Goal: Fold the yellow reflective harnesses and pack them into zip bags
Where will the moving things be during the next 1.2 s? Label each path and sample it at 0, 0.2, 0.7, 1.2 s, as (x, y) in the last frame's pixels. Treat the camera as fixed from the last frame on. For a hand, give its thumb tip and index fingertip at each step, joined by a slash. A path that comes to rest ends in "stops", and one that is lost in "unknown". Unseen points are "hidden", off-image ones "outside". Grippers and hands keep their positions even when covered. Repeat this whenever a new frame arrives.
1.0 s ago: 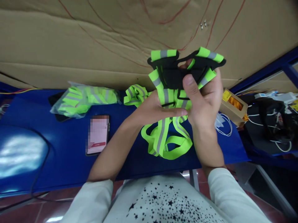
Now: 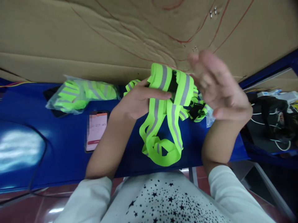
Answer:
left hand: (174, 95)/(178, 86) (178, 103)/(180, 84) (176, 110)/(178, 65) (172, 78)/(183, 92)

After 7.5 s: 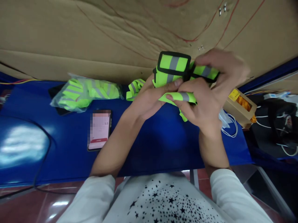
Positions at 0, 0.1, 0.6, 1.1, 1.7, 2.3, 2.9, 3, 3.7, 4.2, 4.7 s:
yellow reflective harness: (182, 81) (185, 82) (193, 98) (160, 107) (151, 139) (125, 143) (142, 149) (145, 150) (151, 151) (150, 149) (150, 139)
clear zip bag: hidden hidden hidden hidden hidden (158, 104) (157, 106) (156, 107) (155, 118) (158, 115) (158, 109)
left hand: (186, 80)/(183, 78) (180, 77)/(186, 79) (196, 111)/(193, 91) (175, 119)/(152, 96) (159, 137)/(150, 127) (131, 136)/(131, 131) (145, 142)/(143, 133) (148, 144)/(145, 135) (158, 148)/(154, 138) (153, 143)/(147, 134) (152, 136)/(145, 129)
right hand: (169, 98)/(179, 84) (175, 96)/(191, 59) (184, 87)/(193, 68) (180, 95)/(181, 78) (194, 110)/(202, 99) (170, 143)/(167, 134) (157, 126)/(157, 123) (158, 127)/(157, 125) (162, 138)/(159, 138) (170, 143)/(164, 142) (166, 142)/(164, 141)

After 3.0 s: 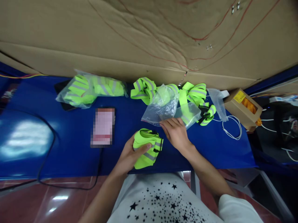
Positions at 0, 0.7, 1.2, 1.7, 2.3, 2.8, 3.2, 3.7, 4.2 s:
yellow reflective harness: (148, 148) (154, 150) (154, 147) (154, 138) (160, 132) (163, 139) (163, 136) (154, 136) (149, 131)
clear zip bag: (161, 106) (160, 117) (163, 113) (163, 107) (152, 97) (144, 115) (141, 121) (138, 121) (138, 120)
left hand: (151, 142)/(148, 134) (161, 147)/(157, 137) (157, 142)/(150, 133) (156, 134)/(149, 128) (162, 139)/(150, 123) (160, 138)/(161, 128) (163, 137)/(165, 132) (155, 137)/(149, 121) (153, 132)/(150, 123)
right hand: (161, 125)/(160, 124) (166, 137)/(163, 137) (174, 143)/(168, 141) (170, 142)/(168, 140) (163, 138)/(166, 128) (166, 138)/(167, 136) (168, 135)/(169, 133) (159, 139)/(163, 129) (162, 139)/(163, 130)

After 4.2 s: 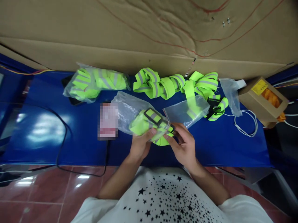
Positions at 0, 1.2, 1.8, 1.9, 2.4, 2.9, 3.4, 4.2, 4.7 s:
yellow reflective harness: (152, 126) (168, 121) (170, 126) (172, 127) (165, 125) (164, 124) (163, 123) (155, 119) (157, 119)
clear zip bag: (140, 115) (168, 122) (172, 125) (173, 126) (166, 125) (165, 124) (164, 122) (156, 115) (157, 115)
left hand: (156, 128)/(153, 119) (173, 154)/(171, 137) (172, 143)/(175, 124) (174, 149)/(176, 123) (172, 137)/(175, 117) (169, 125)/(174, 115) (165, 124)/(169, 112) (140, 96)/(152, 98) (142, 98)/(153, 97)
right hand: (166, 135)/(166, 126) (173, 124)/(181, 118) (172, 131)/(175, 116) (174, 128)/(175, 118) (169, 146)/(167, 135) (184, 128)/(178, 124) (188, 117)/(184, 114) (176, 104)/(177, 102) (173, 105)/(174, 103)

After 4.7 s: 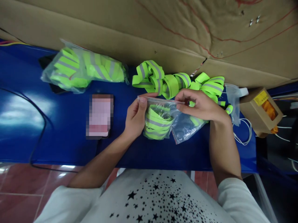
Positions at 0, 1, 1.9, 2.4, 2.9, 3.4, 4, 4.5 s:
yellow reflective harness: (158, 122) (160, 124) (163, 129) (161, 135) (160, 154) (167, 142) (162, 152) (160, 162)
clear zip bag: (159, 118) (161, 121) (163, 126) (161, 133) (162, 153) (169, 141) (164, 150) (161, 162)
left hand: (143, 97)/(156, 96) (152, 101)/(162, 105) (157, 108)/(161, 107) (157, 106)/(159, 105) (160, 111)/(159, 111) (164, 121)/(161, 112) (171, 121)/(165, 120) (174, 124)/(167, 123)
right hand: (177, 108)/(178, 106) (174, 109)/(175, 107) (171, 112)/(173, 112) (164, 114)/(167, 111) (159, 116)/(163, 114) (164, 115)/(164, 112) (168, 121)/(170, 119) (172, 124)/(173, 124)

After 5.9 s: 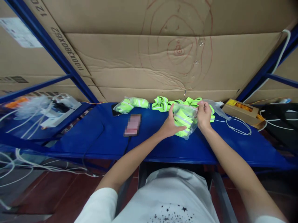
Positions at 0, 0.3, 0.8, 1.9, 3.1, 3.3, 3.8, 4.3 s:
yellow reflective harness: (183, 122) (126, 98) (120, 114) (117, 116) stops
yellow reflective harness: (164, 104) (164, 104) (164, 104) (164, 114) (166, 140) (167, 142) (168, 145) (166, 144)
clear zip bag: (184, 120) (126, 95) (120, 113) (118, 114) stops
clear zip bag: hidden (184, 124) (189, 120) stops
left hand: (187, 126)/(173, 104) (128, 105)/(117, 90) (122, 116)/(110, 103) (157, 123)/(154, 102) (163, 126)/(167, 122) (165, 130)/(168, 124) (162, 129)/(165, 125) (161, 129)/(164, 124)
right hand: (201, 100)/(197, 106) (186, 108)/(185, 111) (173, 124)/(172, 125) (173, 112)/(172, 109) (174, 127)/(173, 123) (173, 125)/(175, 120) (164, 134)/(164, 122) (167, 129)/(165, 119)

